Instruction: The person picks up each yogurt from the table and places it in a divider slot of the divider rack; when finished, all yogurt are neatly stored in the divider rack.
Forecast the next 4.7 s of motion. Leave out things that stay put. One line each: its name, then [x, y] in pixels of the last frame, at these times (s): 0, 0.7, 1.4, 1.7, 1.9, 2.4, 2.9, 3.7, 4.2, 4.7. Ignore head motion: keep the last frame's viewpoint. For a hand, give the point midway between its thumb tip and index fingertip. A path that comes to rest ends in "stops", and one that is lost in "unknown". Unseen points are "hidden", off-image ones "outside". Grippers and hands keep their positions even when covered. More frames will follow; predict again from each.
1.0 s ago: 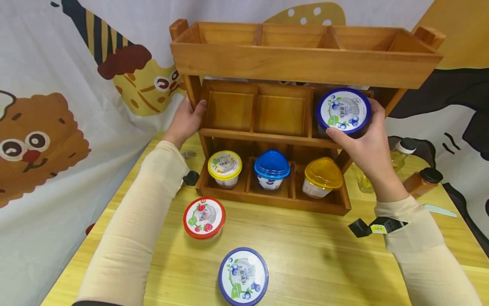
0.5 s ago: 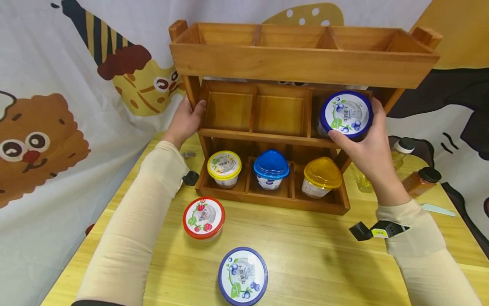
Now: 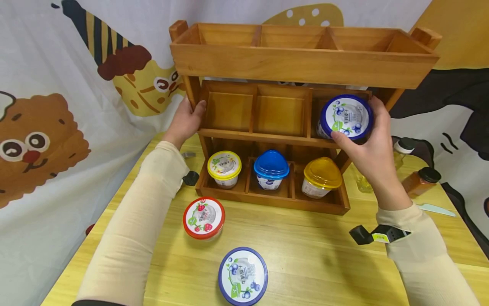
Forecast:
blueberry yogurt cup with blue-rimmed lid: [243, 276] [243, 276] [243, 276] [243, 276] [243, 276] [243, 276] [243, 276] [243, 275] [242, 275] [250, 258]
right hand: [355, 114] [351, 130] [292, 189] [269, 215] [261, 229] [254, 252] [252, 265] [247, 274] [248, 274] [255, 256]

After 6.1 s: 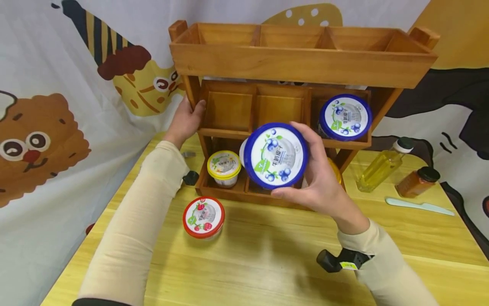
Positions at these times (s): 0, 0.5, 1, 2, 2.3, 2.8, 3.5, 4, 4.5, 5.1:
blueberry yogurt cup with blue-rimmed lid: [275, 156] [285, 123] [287, 116] [278, 114] stops
right hand: [282, 157] [291, 125] [292, 115] [282, 115] [284, 113] [287, 112] [283, 121] [249, 148] [224, 175] [213, 197]

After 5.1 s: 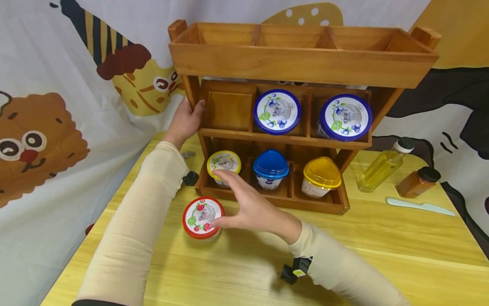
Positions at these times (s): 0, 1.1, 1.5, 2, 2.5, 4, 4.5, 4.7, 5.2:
strawberry yogurt cup with red-rimmed lid: [203, 218] [203, 218] [203, 218] [203, 217] [206, 215] [219, 183] [213, 159] [215, 141] [216, 115]
right hand: [213, 197] [212, 215] [211, 217] [208, 216] [210, 215] [226, 183] [222, 162] [223, 145] [223, 118]

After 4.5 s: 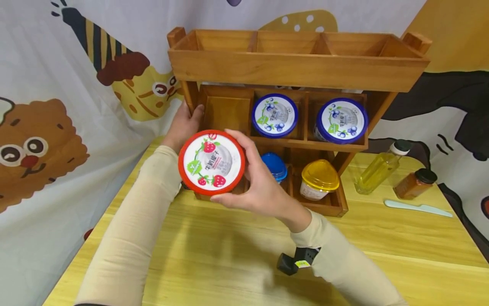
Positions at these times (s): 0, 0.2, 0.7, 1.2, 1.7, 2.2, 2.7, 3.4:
strawberry yogurt cup with red-rimmed lid: [212, 162] [213, 145] [214, 119] [214, 110] [216, 110] [216, 111] stops
right hand: [221, 165] [221, 148] [222, 122] [220, 112] [220, 110] [222, 111] [220, 108] [227, 128]

